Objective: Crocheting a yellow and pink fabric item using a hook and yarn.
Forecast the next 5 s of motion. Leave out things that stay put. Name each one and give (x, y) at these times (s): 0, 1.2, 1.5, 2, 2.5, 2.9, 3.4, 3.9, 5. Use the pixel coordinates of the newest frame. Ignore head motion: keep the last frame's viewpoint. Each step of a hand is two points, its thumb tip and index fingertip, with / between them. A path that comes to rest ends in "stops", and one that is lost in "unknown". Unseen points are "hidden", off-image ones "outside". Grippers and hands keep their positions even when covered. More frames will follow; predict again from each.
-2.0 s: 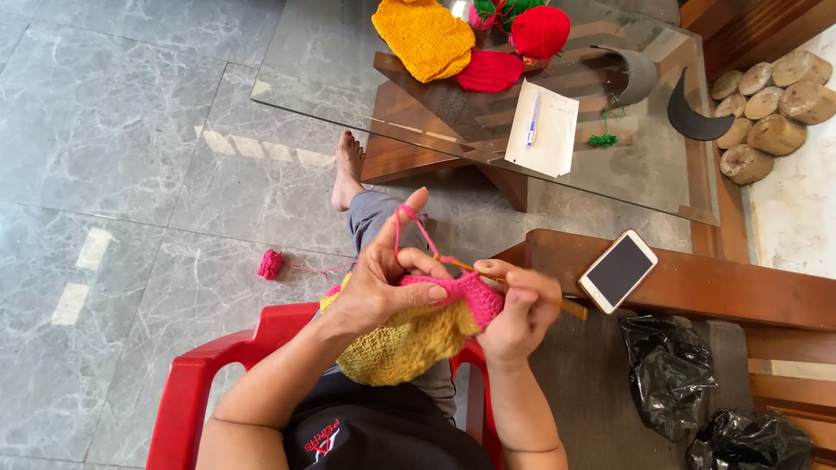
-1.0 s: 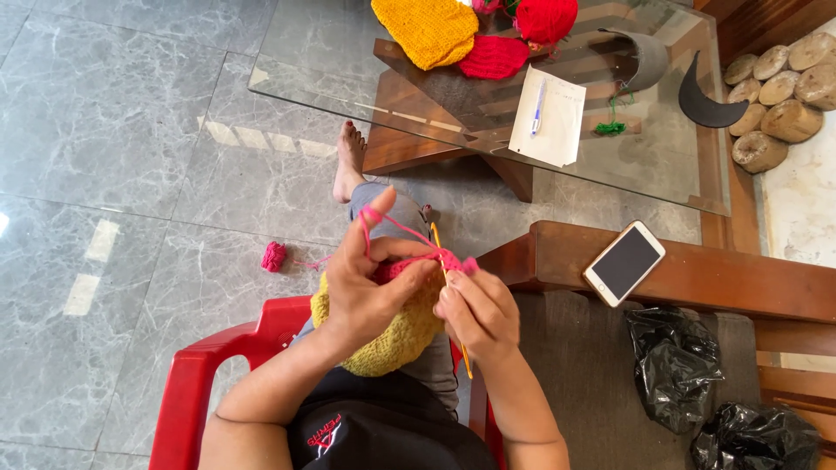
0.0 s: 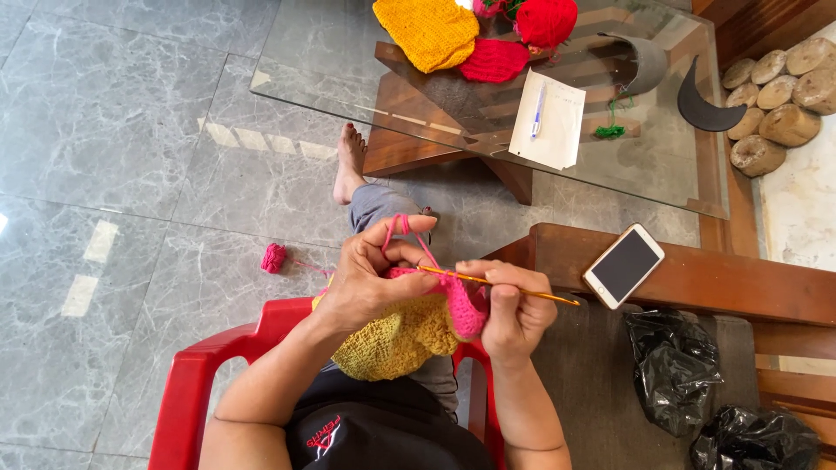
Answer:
orange-gold crochet hook: (499, 285) (475, 276) (470, 274) (489, 277) (506, 269) (511, 294) (462, 284) (487, 301) (475, 292)
left hand: (440, 287)/(434, 220) (420, 247)/(366, 170) (418, 255)/(411, 268) (442, 287)/(430, 206) (431, 298)/(440, 237) (427, 284)/(435, 234) (436, 270)/(424, 220) (430, 278)/(426, 236) (455, 272)/(437, 211)
right hand: (509, 287)/(491, 278) (465, 282)/(460, 268) (465, 285)/(462, 270) (494, 279)/(479, 271) (534, 260)/(513, 261) (510, 289)/(494, 282) (451, 293)/(452, 285) (480, 305)/(473, 289) (464, 288)/(459, 279)

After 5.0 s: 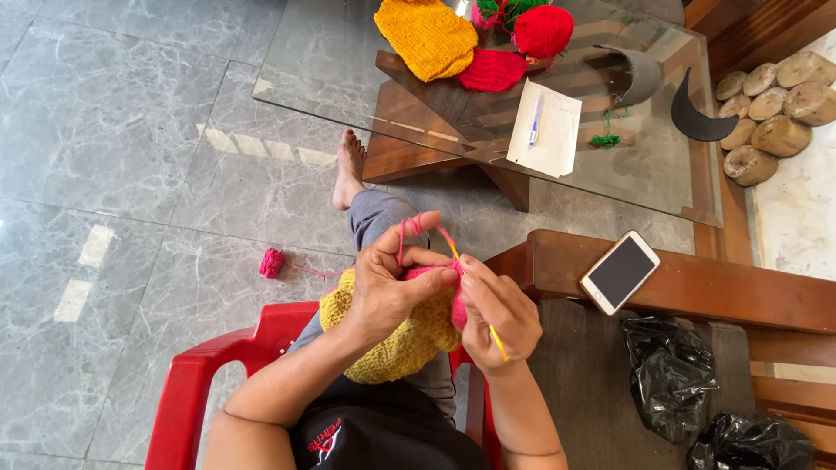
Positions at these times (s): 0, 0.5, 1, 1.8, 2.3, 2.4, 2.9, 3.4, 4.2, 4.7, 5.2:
yellow and pink crochet piece: (402, 334) (402, 327) (405, 334) (412, 334) (409, 330) (405, 332) (405, 332) (402, 334) (403, 332) (414, 321) (426, 327)
orange-gold crochet hook: (474, 294) (511, 299) (486, 275) (512, 279) (487, 294) (473, 294) (507, 297) (516, 310) (479, 281) (498, 266) (511, 260)
left hand: (455, 275)/(437, 215) (431, 282)/(426, 222) (451, 290)/(445, 245) (460, 288)/(414, 192) (450, 285)/(375, 192) (452, 289)/(380, 192) (433, 304)/(393, 186) (430, 297)/(422, 198) (453, 284)/(422, 193) (377, 209)/(362, 167) (446, 311)/(428, 185)
right hand: (463, 290)/(459, 281) (519, 304)/(504, 294) (490, 271)/(475, 270) (526, 281)/(509, 273) (472, 289)/(467, 280) (458, 295)/(456, 284) (522, 302)/(506, 292) (528, 317)/(513, 305) (482, 281)/(469, 276) (509, 255)/(491, 264) (529, 249)/(508, 257)

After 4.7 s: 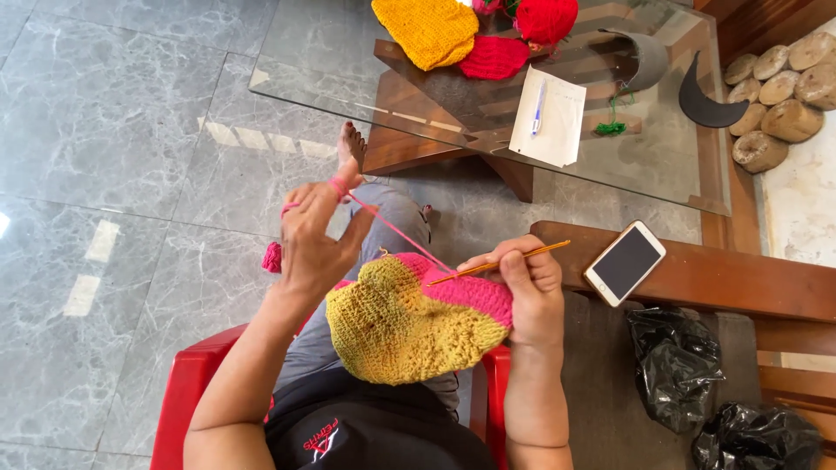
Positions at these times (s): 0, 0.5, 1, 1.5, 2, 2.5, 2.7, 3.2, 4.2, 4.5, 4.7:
orange-gold crochet hook: (499, 262) (512, 256) (492, 267) (514, 265) (508, 299) (478, 300) (514, 309) (511, 271) (473, 285) (507, 315) (524, 304)
left hand: (374, 204)/(358, 163) (445, 309)/(426, 179) (442, 286)/(408, 183) (433, 290)/(430, 202) (430, 277)/(416, 205) (424, 269)/(420, 208) (423, 273)/(419, 231) (422, 265)/(425, 254) (436, 284)/(430, 217) (430, 288)/(426, 230) (427, 286)/(424, 241)
right hand: (510, 251)/(491, 260) (530, 245)/(509, 252) (492, 278)/(482, 266) (543, 258)/(521, 257) (500, 290)/(490, 280) (476, 316)/(473, 294) (519, 322)/(501, 296) (530, 266)/(508, 269) (470, 293)/(465, 282) (510, 323)/(491, 298) (541, 314)/(523, 300)

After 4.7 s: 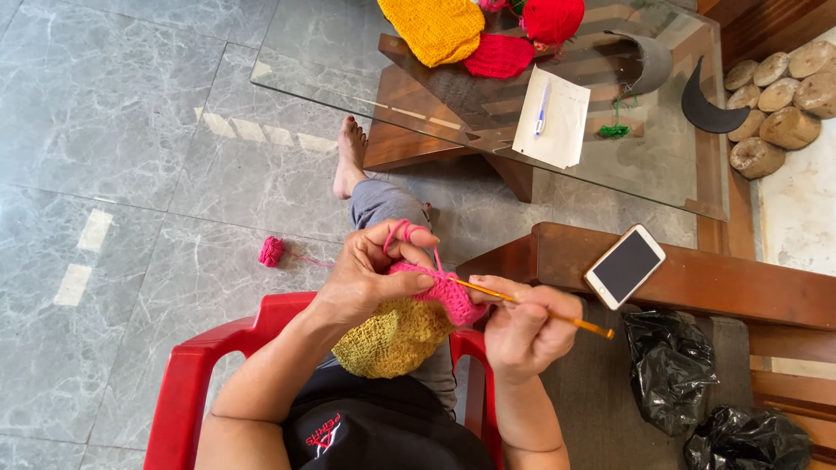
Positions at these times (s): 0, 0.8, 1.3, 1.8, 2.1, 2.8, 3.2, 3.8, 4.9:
yellow and pink crochet piece: (404, 324) (412, 316) (423, 328) (407, 334) (404, 333) (399, 329) (401, 330) (416, 318) (421, 335)
orange-gold crochet hook: (530, 305) (504, 272) (521, 304) (499, 301) (482, 295) (524, 320) (520, 304) (521, 265) (535, 287)
left hand: (432, 284)/(429, 239) (411, 239)/(412, 252) (438, 240)/(418, 253) (465, 278)/(404, 184) (452, 298)/(416, 187) (431, 285)/(446, 221) (428, 289)/(447, 232) (420, 250)/(404, 251) (453, 314)/(448, 193)
right hand: (547, 316)/(529, 301) (524, 261)/(507, 265) (546, 288)/(527, 291) (500, 302)/(489, 294) (481, 309)/(475, 292) (534, 331)/(518, 312) (540, 313)/(518, 302) (541, 253)/(521, 260) (559, 284)/(538, 283)

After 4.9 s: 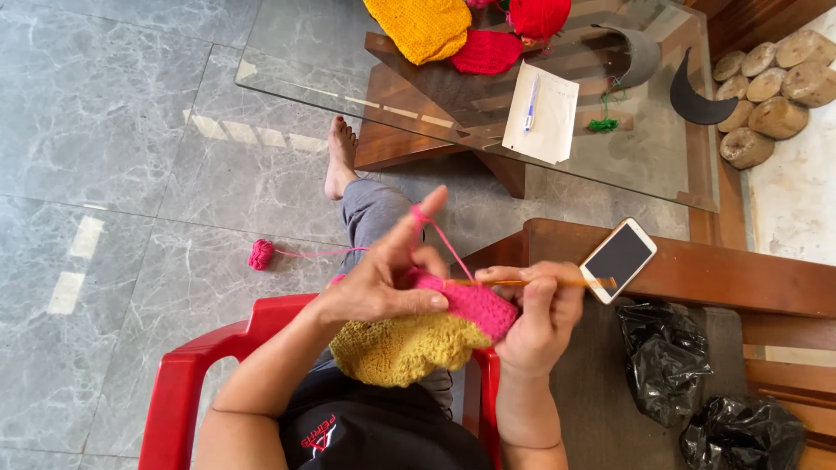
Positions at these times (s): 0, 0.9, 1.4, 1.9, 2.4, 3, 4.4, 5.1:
yellow and pink crochet piece: (415, 334) (395, 331) (401, 330) (398, 326) (393, 322) (401, 328) (398, 321) (408, 320)
orange-gold crochet hook: (529, 282) (478, 285) (513, 279) (513, 315) (470, 294) (487, 274) (502, 309) (509, 274)
left hand: (447, 311)/(439, 190) (442, 298)/(411, 190) (431, 302)/(438, 219) (434, 285)/(428, 219) (425, 278)/(424, 213) (442, 289)/(443, 241) (432, 276)/(427, 219) (421, 251)/(426, 225)
right hand: (553, 278)/(532, 278) (466, 292)/(471, 285) (547, 272)/(525, 272) (506, 316)/(493, 291) (470, 304)/(464, 290) (496, 274)/(479, 269) (501, 319)/(487, 299) (530, 263)/(512, 265)

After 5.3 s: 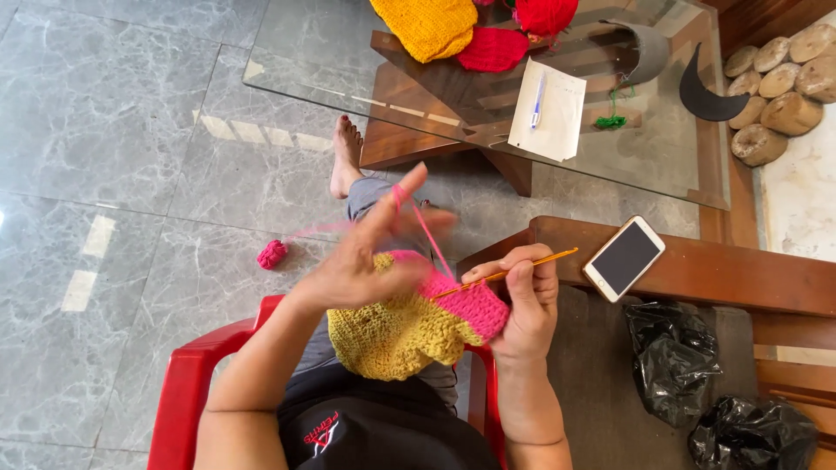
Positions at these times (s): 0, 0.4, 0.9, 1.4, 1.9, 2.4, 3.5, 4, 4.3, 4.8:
orange-gold crochet hook: (506, 273) (498, 306) (515, 296) (527, 316) (529, 294) (524, 259) (516, 267) (517, 266) (517, 261) (521, 299)
left hand: (427, 277)/(414, 165) (469, 285)/(414, 178) (444, 290)/(406, 175) (443, 298)/(437, 184) (436, 292)/(449, 212) (399, 251)/(394, 246) (452, 296)/(417, 180) (451, 292)/(431, 191) (442, 293)/(428, 198) (440, 279)/(423, 203)
right hand: (526, 263)/(508, 267) (495, 302)/(488, 289) (524, 305)/(514, 290) (531, 323)/(522, 306) (556, 300)/(533, 289) (549, 249)/(532, 253) (545, 266)/(522, 260) (528, 269)/(506, 259) (554, 252)/(533, 253) (501, 304)/(500, 294)

